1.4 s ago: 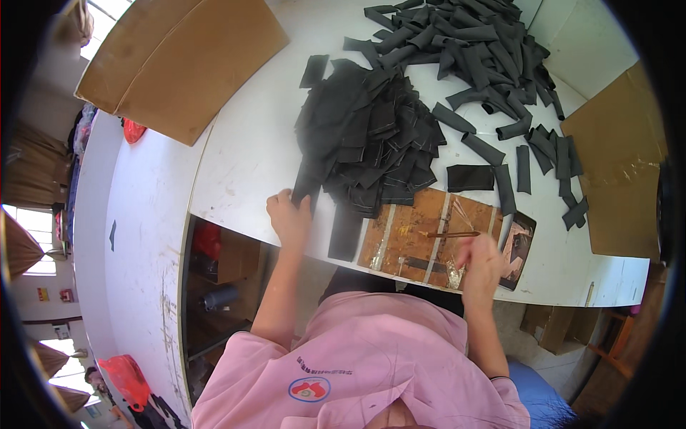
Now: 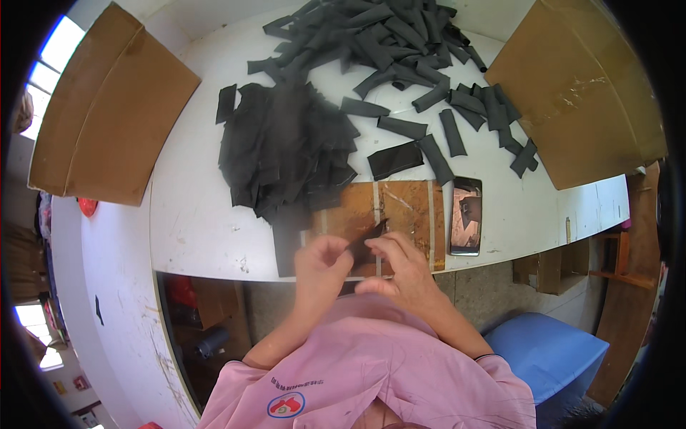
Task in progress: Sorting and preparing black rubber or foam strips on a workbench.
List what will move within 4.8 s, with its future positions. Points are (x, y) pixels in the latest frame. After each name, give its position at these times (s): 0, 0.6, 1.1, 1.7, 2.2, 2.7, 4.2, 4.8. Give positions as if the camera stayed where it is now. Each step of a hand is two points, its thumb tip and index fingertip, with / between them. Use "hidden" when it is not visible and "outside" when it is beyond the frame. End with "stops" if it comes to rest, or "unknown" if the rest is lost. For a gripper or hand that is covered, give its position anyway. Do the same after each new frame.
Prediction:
black fabric sleeve: (366, 242) (357, 233) (364, 254) (363, 289) (371, 253) (372, 255) (374, 263) (369, 226)
left hand: (354, 253)/(352, 253) (351, 259)/(347, 242) (350, 272)/(352, 251) (341, 307)/(361, 262) (364, 258)/(357, 251) (368, 268)/(363, 227) (357, 247)/(349, 211) (345, 221)/(366, 191)
right hand: (372, 268)/(380, 250) (365, 251)/(366, 247) (369, 257)/(369, 267) (368, 272)/(369, 276) (380, 259)/(387, 255) (381, 253)/(394, 247) (389, 237)/(395, 236) (381, 201)/(381, 215)

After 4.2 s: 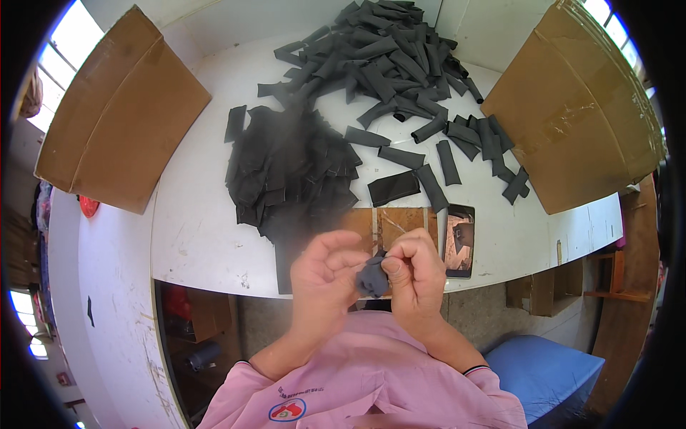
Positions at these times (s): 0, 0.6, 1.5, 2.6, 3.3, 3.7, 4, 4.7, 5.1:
black fabric sleeve: (373, 277) (369, 245) (370, 248) (386, 246) (362, 244) (371, 246) (381, 241) (481, 111) hidden
black fabric sleeve: (286, 268) (286, 268) (286, 268) (286, 268) (286, 268) (286, 268) (286, 268) (291, 270) (318, 295)
left hand: (357, 264)/(350, 232) (346, 242)/(366, 216) (361, 243)/(364, 232) (390, 257)/(388, 249) (340, 237)/(354, 232) (363, 243)/(365, 237) (372, 235)/(377, 229) (281, 264)/(269, 259) (305, 289)/(301, 290)
right hand: (386, 256)/(391, 255) (379, 225)/(379, 237) (359, 266)/(375, 237) (376, 257)/(379, 252) (361, 258)/(378, 257) (381, 258)/(380, 246) (399, 254)/(396, 246) (464, 150)/(443, 149) (348, 308)/(344, 298)

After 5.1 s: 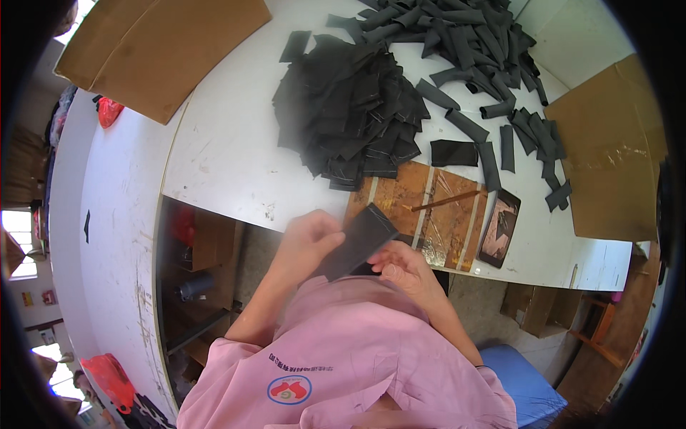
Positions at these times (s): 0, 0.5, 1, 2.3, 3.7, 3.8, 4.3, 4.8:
black fabric sleeve: (357, 243) (439, 257) (436, 260) (417, 213) (429, 256) (423, 271) (446, 224) (465, 199)
left hand: (341, 234)/(336, 235) (396, 262)/(401, 250) (399, 264)/(401, 257) (408, 245)/(407, 228) (416, 267)/(429, 222) (419, 277)/(439, 231) (433, 241)/(435, 228) (442, 186)/(469, 171)
right hand: (387, 266)/(381, 254) (437, 250)/(439, 238) (432, 253)/(434, 241) (419, 248)/(420, 246) (433, 241)/(429, 247) (435, 246)/(430, 253) (445, 243)/(456, 241) (470, 183)/(464, 195)

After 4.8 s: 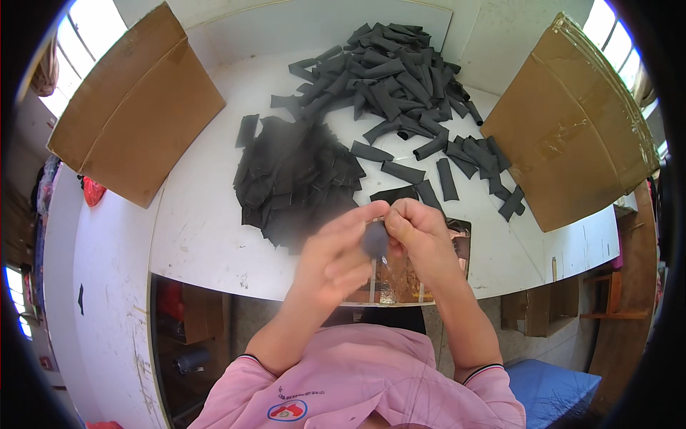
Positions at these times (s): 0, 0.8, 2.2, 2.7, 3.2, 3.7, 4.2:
black fabric sleeve: (375, 239) (388, 253) (384, 254) (378, 259) (355, 241) (356, 227) (450, 148)
left hand: (358, 234)/(382, 215) (369, 247)/(373, 225) (388, 260)/(390, 253) (383, 252)/(391, 242) (334, 225)/(343, 221) (336, 219)/(338, 218) (324, 231)/(324, 223)
right hand: (388, 224)/(387, 235) (378, 226)/(380, 237) (369, 265)/(374, 257) (375, 257)/(374, 245) (371, 255)/(385, 253) (364, 254)/(383, 255) (411, 247)/(395, 260)

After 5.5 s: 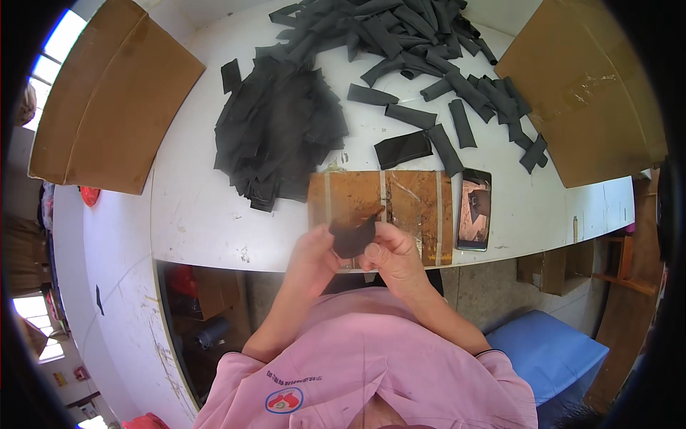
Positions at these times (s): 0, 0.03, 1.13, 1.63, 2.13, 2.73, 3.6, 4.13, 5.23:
black fabric sleeve: (352, 236) (361, 238) (368, 234) (367, 233) (366, 235) (360, 240) (355, 221) (383, 272) (375, 210)
left hand: (328, 230)/(342, 223) (331, 230)/(345, 224) (352, 232)/(356, 237) (351, 235)/(352, 237) (348, 239)/(349, 237) (351, 241)/(354, 239) (364, 251)/(360, 234) (371, 275)/(387, 240) (350, 195)/(370, 174)
right hand: (367, 246)/(354, 234) (368, 248)/(356, 233) (378, 250)/(384, 246) (376, 249)/(381, 244) (379, 252)/(381, 247) (358, 271)/(372, 255) (379, 244)/(377, 246) (396, 248)/(392, 255) (382, 184)/(383, 201)

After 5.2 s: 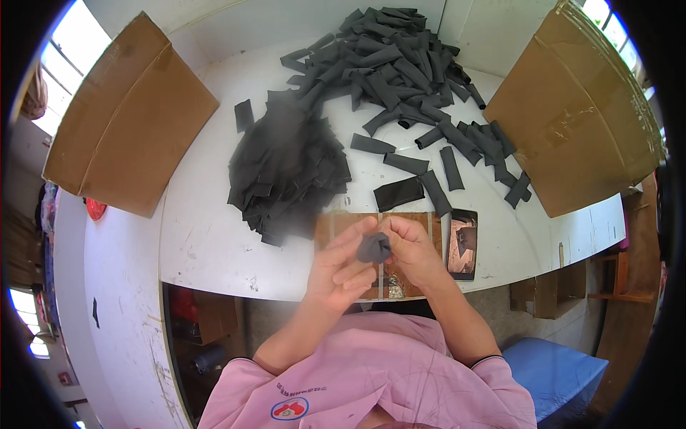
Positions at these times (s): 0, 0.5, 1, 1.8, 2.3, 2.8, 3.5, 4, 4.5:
black fabric sleeve: (374, 248) (386, 249) (381, 252) (366, 247) (390, 248) (383, 252) (367, 254) hidden hidden
left hand: (354, 235)/(370, 217) (368, 248)/(370, 229) (370, 247)/(370, 247) (355, 244)/(364, 239) (393, 252)/(393, 243) (391, 256)/(393, 250) (336, 244)/(346, 240) (342, 194)/(331, 179) (317, 190)/(317, 182)
right hand: (380, 226)/(381, 240) (384, 230)/(383, 238) (376, 264)/(384, 252) (377, 256)/(387, 246) (376, 263)/(380, 255) (374, 265)/(375, 254) (377, 265)/(392, 263) (442, 183)/(417, 200) (419, 250)/(408, 264)

